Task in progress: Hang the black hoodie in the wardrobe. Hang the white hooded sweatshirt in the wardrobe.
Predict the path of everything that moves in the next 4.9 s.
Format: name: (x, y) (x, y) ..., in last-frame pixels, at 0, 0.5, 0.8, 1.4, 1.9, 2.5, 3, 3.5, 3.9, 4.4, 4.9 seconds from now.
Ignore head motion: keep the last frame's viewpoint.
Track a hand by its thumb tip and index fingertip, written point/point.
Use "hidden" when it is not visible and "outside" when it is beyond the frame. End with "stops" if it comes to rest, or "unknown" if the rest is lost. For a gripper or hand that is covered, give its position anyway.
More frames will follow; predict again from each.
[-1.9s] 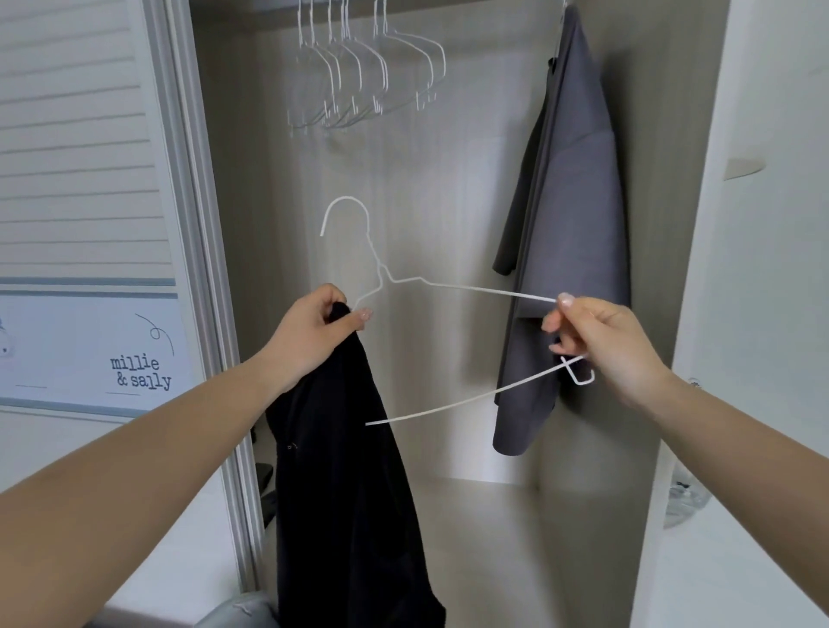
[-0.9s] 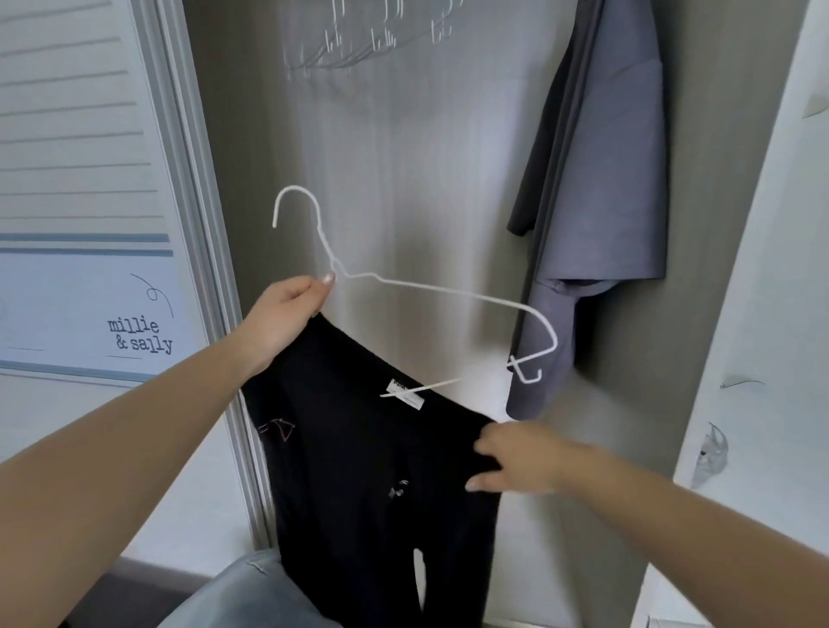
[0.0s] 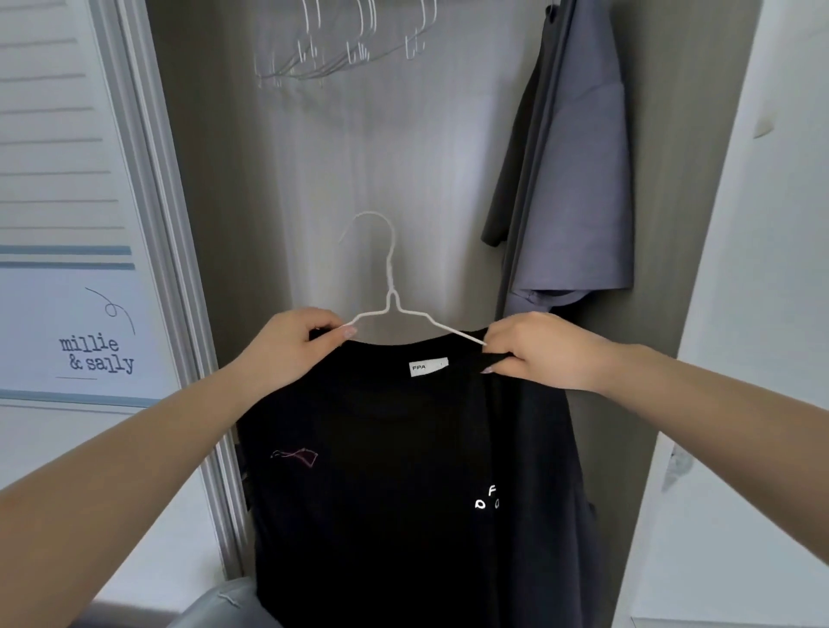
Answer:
black sweatshirt with small white letters: (408, 492) (402, 477) (419, 427) (479, 276) (510, 140) (548, 134) (534, 141) (507, 213) (507, 213) hidden hidden
white wire hanger: (395, 330) (399, 302) (401, 252) (474, 94) outside outside outside outside outside hidden hidden
left hand: (352, 329)/(350, 343) (331, 292)/(300, 321) (345, 253)/(336, 270) (506, 165)/(478, 131) (531, 36)/outside (565, 49)/(562, 1) (534, 30)/outside (426, 81)/(412, 43) (270, 265)/(243, 221) unknown
right hand: (480, 369)/(488, 368) (479, 360)/(463, 335) (481, 303)/(469, 297) (478, 125)/(473, 122) outside outside outside (432, 40)/(437, 11) (284, 245)/(279, 202) unknown

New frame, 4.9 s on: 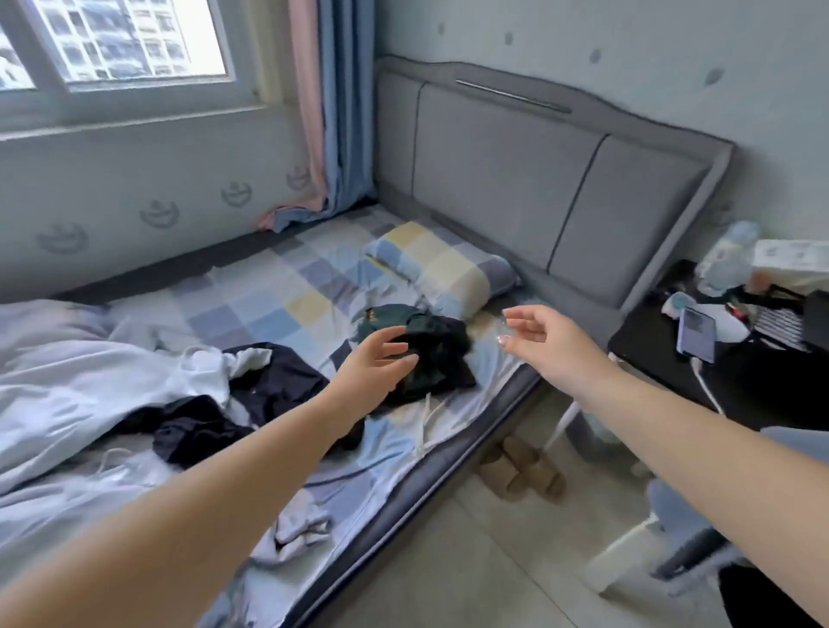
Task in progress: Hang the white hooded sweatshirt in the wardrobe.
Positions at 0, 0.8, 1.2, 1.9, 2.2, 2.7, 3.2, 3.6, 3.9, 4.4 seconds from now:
white zip hoodie with blue letters: (71, 505) (71, 505) (71, 505) (65, 522) (12, 502) outside outside outside hidden hidden
left hand: (414, 353)/(407, 327) (105, 468)/(96, 464) (79, 498)/(65, 488) (67, 519)/(43, 520) outside outside (115, 381)/(50, 369) outside/(800, 383) unknown
right hand: (492, 338)/(498, 315) (201, 408)/(210, 397) (139, 481)/(147, 466) (145, 468)/(147, 458) (108, 461)/(114, 450) (40, 373)/(47, 363) (193, 374)/(245, 358) outside unknown

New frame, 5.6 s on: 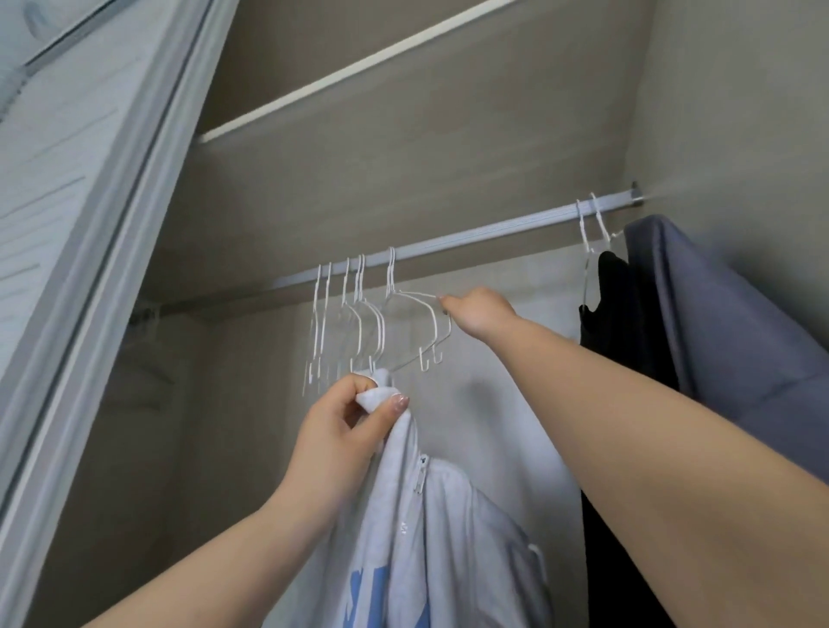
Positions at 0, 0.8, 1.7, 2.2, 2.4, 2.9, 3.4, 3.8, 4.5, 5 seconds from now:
white zip hoodie with blue letters: (414, 544) (390, 537) (366, 547) (375, 571) outside hidden hidden hidden hidden hidden
white wire hanger: (412, 324) (383, 329) (377, 325) (403, 314) (429, 324) hidden hidden hidden hidden hidden
left hand: (400, 396)/(382, 416) (379, 409)/(364, 431) (362, 433)/(338, 450) (364, 459)/(343, 478) (352, 517)/(325, 536) outside outside unknown
right hand: (441, 295)/(451, 322) (370, 305)/(369, 317) (341, 297)/(339, 330) (406, 295)/(389, 316) (420, 334)/(405, 343) outside unknown

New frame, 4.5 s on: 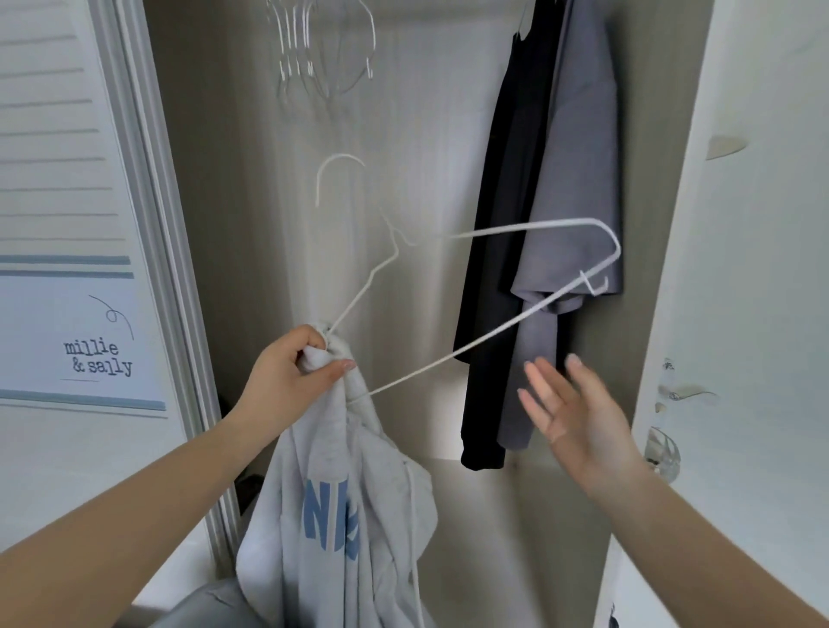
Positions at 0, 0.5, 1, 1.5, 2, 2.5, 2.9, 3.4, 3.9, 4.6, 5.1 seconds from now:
white zip hoodie with blue letters: (337, 505) (340, 525) (337, 539) (353, 546) (363, 562) (357, 573) (389, 598) (439, 574) (483, 550) (458, 512) (457, 495)
white wire hanger: (434, 291) (374, 251) (329, 226) (376, 292) (376, 373) (355, 403) (339, 452) (370, 454) (453, 340) (492, 336) (464, 307)
left hand: (348, 363)/(317, 366) (339, 343)/(311, 363) (288, 323)/(278, 370) (273, 340)/(297, 325) (314, 362)/(345, 363) (300, 351)/(325, 360) (286, 400)/(307, 414) (363, 419)/(359, 439) (481, 351)/(463, 341) (392, 308)/(379, 296) (401, 305)/(404, 305)
right hand: (560, 361)/(571, 358) (332, 477)/(358, 406) (334, 470)/(354, 413) (388, 465)/(374, 443) (388, 419)/(389, 468) (419, 622)/(444, 599) (520, 555)/(535, 526) (583, 434)/(589, 402) (467, 391)/(469, 397) (517, 339)/(513, 353) (521, 354)/(509, 363)

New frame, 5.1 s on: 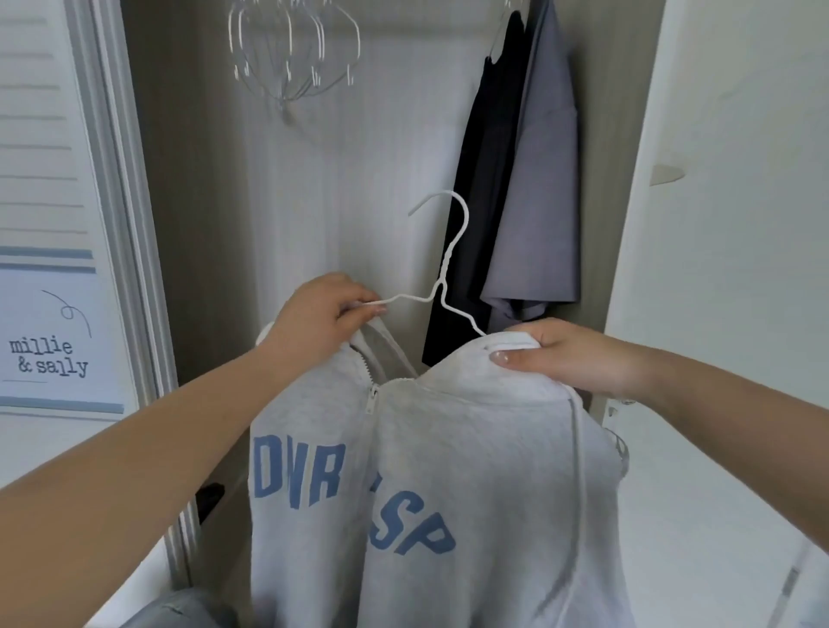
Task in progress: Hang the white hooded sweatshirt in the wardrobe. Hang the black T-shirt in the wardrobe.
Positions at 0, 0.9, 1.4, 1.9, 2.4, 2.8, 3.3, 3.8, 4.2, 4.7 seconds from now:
white zip hoodie with blue letters: (427, 492) (463, 417) (437, 394) (444, 278) (465, 184) (461, 161) (458, 184) (455, 210) (455, 210) hidden
white wire hanger: (438, 311) (442, 251) (445, 220) (444, 92) (470, 12) outside (463, 10) (457, 16) (457, 16) hidden
left hand: (377, 308)/(380, 309) (409, 302)/(386, 312) (400, 323)/(389, 323) (404, 201)/(412, 188) (457, 84)/(441, 57) (484, 85)/(475, 40) (470, 109)/(469, 65) (396, 141)/(394, 112) (218, 292)/(211, 261) unknown
right hand: (490, 356)/(478, 364) (458, 251)/(454, 276) (449, 219)/(449, 258) (441, 105)/(452, 124) (460, 18)/(476, 34) outside/(464, 4) (456, 8)/(468, 8) (390, 42)/(385, 34) (243, 252)/(237, 218) unknown

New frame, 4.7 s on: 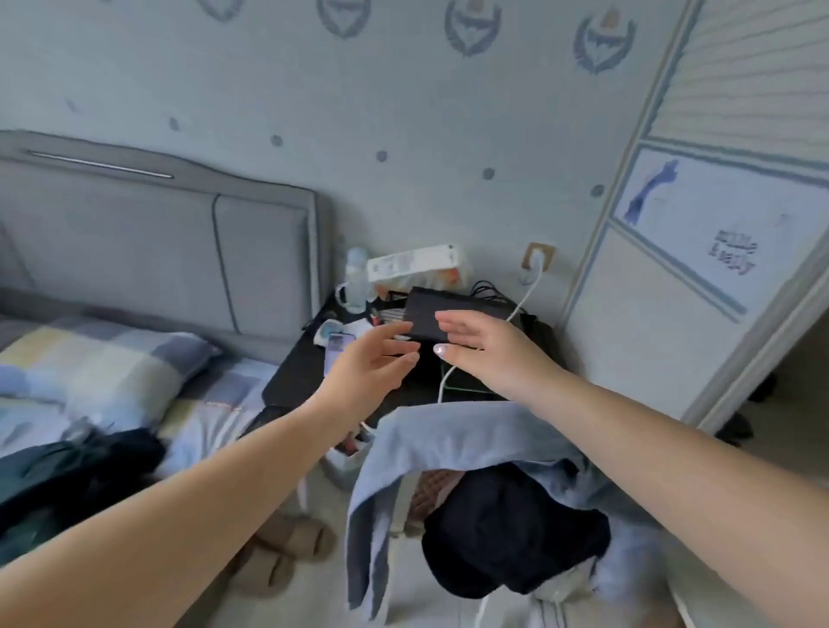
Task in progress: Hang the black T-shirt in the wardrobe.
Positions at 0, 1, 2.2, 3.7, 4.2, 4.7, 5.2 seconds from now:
left hand: (418, 354)/(417, 325) outside outside unknown
right hand: (434, 349)/(430, 313) outside outside unknown

